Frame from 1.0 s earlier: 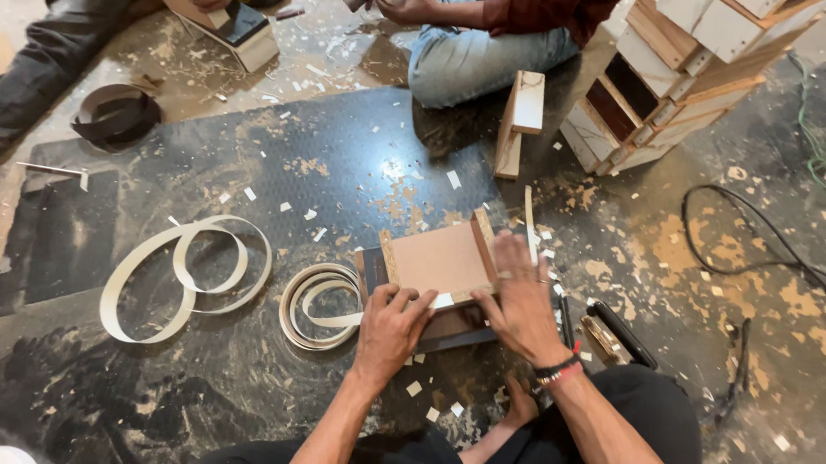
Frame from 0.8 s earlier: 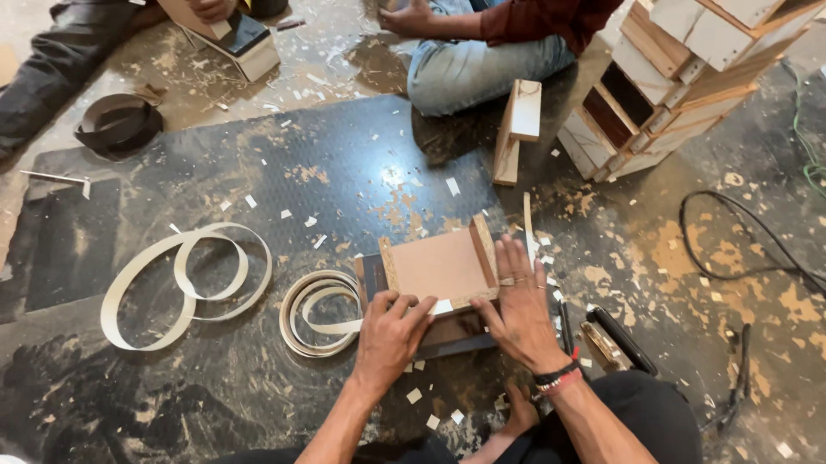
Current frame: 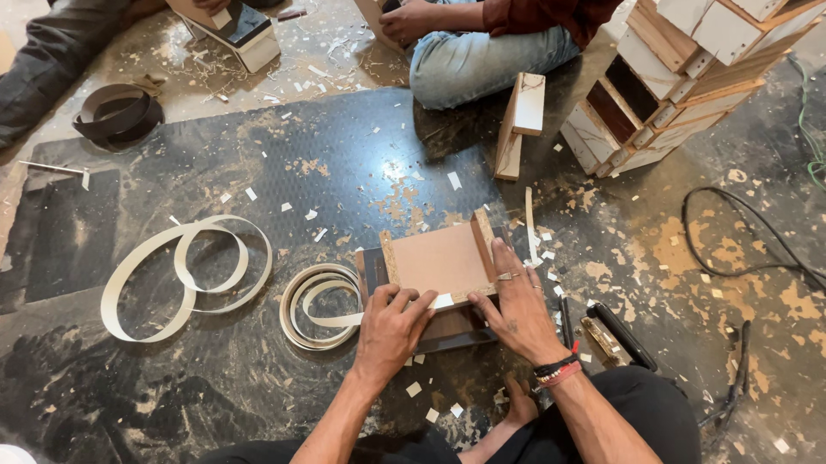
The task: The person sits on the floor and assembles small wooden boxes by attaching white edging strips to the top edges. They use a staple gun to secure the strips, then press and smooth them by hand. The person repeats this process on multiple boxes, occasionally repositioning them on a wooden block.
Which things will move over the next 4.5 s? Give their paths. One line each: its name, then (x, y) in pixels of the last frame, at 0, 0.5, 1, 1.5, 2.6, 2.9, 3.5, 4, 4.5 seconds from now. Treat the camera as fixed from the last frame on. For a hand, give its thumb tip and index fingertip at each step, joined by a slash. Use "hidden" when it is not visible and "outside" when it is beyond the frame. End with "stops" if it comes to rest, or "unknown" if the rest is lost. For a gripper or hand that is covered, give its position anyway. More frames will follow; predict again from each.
right hand: (472, 294)/(497, 241) (471, 294)/(491, 245) (475, 290)/(498, 240) (471, 293)/(490, 245) (476, 291)/(506, 238) (476, 292)/(507, 237) (462, 304)/(476, 253) (480, 301)/(494, 263) (474, 297)/(472, 289)

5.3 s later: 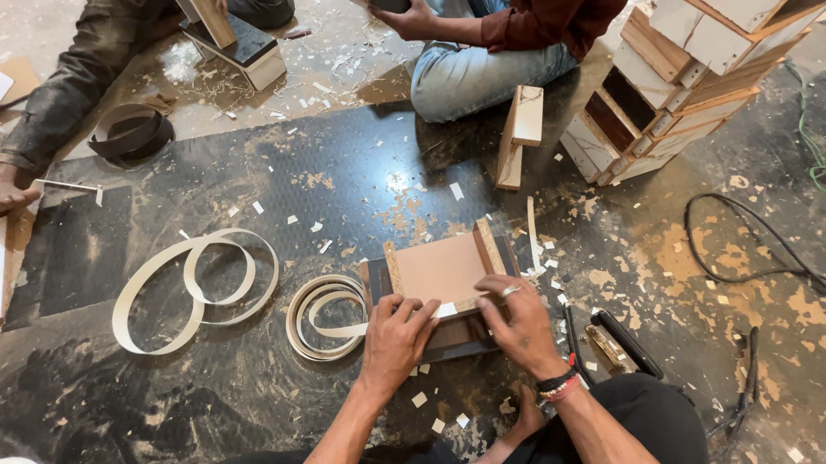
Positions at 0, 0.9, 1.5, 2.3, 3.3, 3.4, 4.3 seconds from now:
coiled white edging strip: (345, 331) (346, 330) (343, 325) (347, 328) (379, 318) (380, 321) (378, 328)
black and metal staple gun: (622, 344) (622, 344) (622, 344) (622, 344) (622, 344) (622, 344) (610, 317)
left hand: (435, 321)/(434, 301) (431, 322)/(431, 302) (426, 328)/(429, 304) (428, 327)/(431, 309) (473, 311)/(474, 297) (473, 312)/(474, 299) (465, 321)/(473, 305)
right hand: (483, 300)/(480, 286) (443, 326)/(442, 300) (453, 317)/(446, 302) (509, 299)/(507, 289) (510, 299)/(506, 282) (509, 299)/(507, 277) (601, 291)/(613, 286)

